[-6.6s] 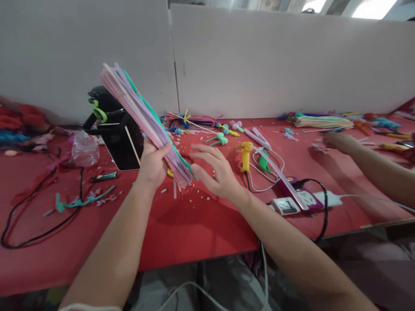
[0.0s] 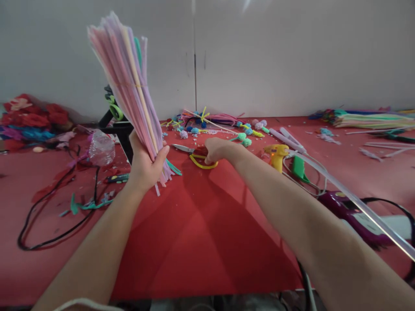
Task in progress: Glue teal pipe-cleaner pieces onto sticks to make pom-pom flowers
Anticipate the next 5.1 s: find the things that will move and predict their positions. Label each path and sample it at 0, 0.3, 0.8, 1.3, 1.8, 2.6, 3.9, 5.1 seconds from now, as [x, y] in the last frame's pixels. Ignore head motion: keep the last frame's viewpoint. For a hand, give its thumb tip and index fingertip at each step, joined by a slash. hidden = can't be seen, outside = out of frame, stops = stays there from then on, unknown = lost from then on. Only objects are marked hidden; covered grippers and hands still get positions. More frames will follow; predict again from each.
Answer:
bundle of pastel pipe cleaners: [135, 105] [135, 104] [134, 103] [162, 142] [180, 163] [181, 190] stops
scissors with yellow and red handles: [196, 155] [206, 137] [223, 162] [227, 152] [222, 154] [198, 158] [196, 156] [194, 152]
left hand: [169, 150]/[153, 137] [169, 149]/[156, 136] [168, 147]/[152, 135] [182, 147]/[173, 144] [186, 167]/[183, 152] [202, 166]/[202, 171] stops
right hand: [205, 161]/[204, 152] [217, 151]/[221, 149] [227, 169]/[238, 171] [227, 165]/[237, 170] [224, 165]/[231, 168] [225, 162]/[224, 165] [226, 177]/[224, 184] [227, 171]/[223, 179]

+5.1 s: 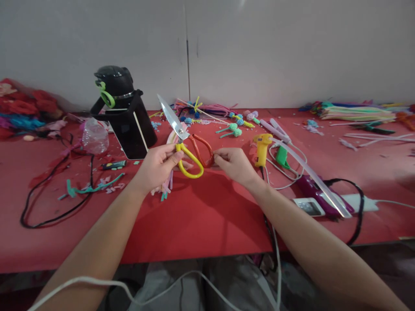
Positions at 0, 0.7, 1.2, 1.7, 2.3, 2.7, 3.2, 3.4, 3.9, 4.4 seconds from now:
scissors with yellow and red handles: [184, 140] [183, 139] [181, 138] [185, 140] [149, 110] [167, 119] [177, 131] [191, 139] [186, 136] [153, 118]
left hand: [192, 154]/[188, 156] [189, 149]/[187, 152] [188, 148]/[186, 151] [191, 149]/[189, 152] [160, 127]/[160, 126] [173, 137]/[173, 135] [181, 145]/[182, 145] [189, 153]/[189, 157] [186, 149]/[188, 150] [158, 134]/[162, 133]
right hand: [215, 158]/[211, 166] [216, 154]/[215, 161] [207, 151]/[212, 163] [212, 160]/[214, 168] [213, 148]/[217, 160] [209, 146]/[213, 163] [212, 155]/[207, 145] [210, 162]/[207, 156] [213, 156]/[216, 165] [206, 161]/[203, 150]

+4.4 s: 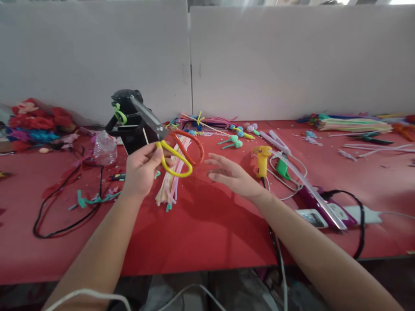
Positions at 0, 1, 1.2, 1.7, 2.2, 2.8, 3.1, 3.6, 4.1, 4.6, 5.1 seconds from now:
bundle of pastel pipe cleaners: [173, 172] [173, 172] [173, 172] [178, 164] [181, 162] [192, 170] [184, 164] [187, 165] [188, 166] [182, 163] [190, 165]
scissors with yellow and red handles: [165, 137] [240, 183] stops
left hand: [168, 149]/[170, 147] [173, 168]/[170, 171] [171, 160]/[163, 173] [185, 164]/[175, 156] [184, 156]/[181, 149] [200, 150]/[200, 159] [189, 146]/[192, 157] [202, 160]/[196, 159] [202, 163]/[200, 156] [196, 158]/[195, 152] [193, 150]/[198, 159]
right hand: [211, 173]/[207, 162] [234, 186]/[243, 197] [206, 174]/[224, 183] [211, 168]/[215, 177] [207, 172]/[202, 162] [196, 186]/[203, 151] [191, 198]/[204, 150] [190, 203]/[201, 156] [188, 205]/[204, 157] [186, 207]/[203, 159] [204, 170]/[205, 153]

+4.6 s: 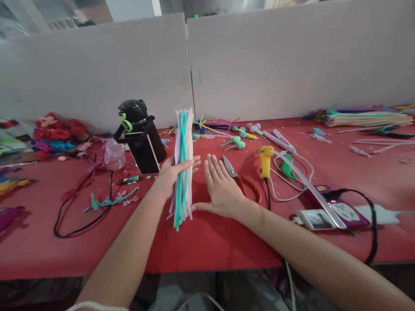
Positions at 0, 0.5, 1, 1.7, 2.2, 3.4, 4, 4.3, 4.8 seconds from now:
bundle of pastel pipe cleaners: [184, 166] [191, 168] [197, 176] [199, 179] [201, 181] [189, 170] [183, 165] [179, 164] [184, 165]
left hand: [196, 161]/[196, 155] [193, 154]/[200, 162] [207, 164]/[208, 172] [210, 173]/[212, 181] [201, 167]/[212, 184] [207, 171]/[198, 165] [202, 163]/[194, 162] [197, 159]/[187, 157] [204, 164]/[196, 158]
right hand: [189, 209]/[204, 161] [204, 172]/[206, 155] [209, 166]/[211, 170] [209, 165]/[211, 171] [210, 170]/[217, 170] [229, 153]/[220, 157] [225, 156]/[214, 159] [228, 152]/[216, 158] [200, 172]/[200, 178]

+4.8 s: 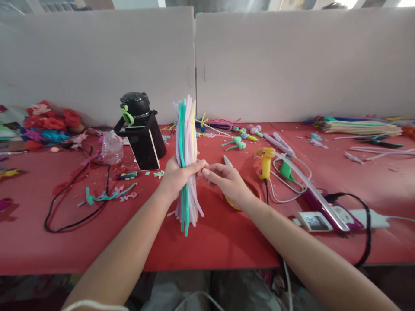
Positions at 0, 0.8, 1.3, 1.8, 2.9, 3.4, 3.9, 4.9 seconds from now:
bundle of pastel pipe cleaners: [187, 162] [182, 173] [181, 174] [187, 181] [198, 186] [191, 184] [185, 180] [178, 186]
small bunch of lilac pipe cleaners: hidden hidden hidden hidden [209, 173] [211, 169] [213, 172] [267, 155]
left hand: [207, 162]/[199, 155] [199, 160]/[197, 156] [197, 155]/[196, 152] [186, 150]/[203, 164] [209, 174]/[208, 167] [206, 165]/[199, 167] [196, 156]/[190, 160] [197, 170]/[190, 170]
right hand: [203, 170]/[202, 176] [205, 164]/[201, 167] [217, 154]/[219, 170] [224, 151]/[224, 163] [207, 166]/[211, 173] [207, 166]/[212, 176] [211, 171]/[215, 181] [260, 138]/[251, 152]

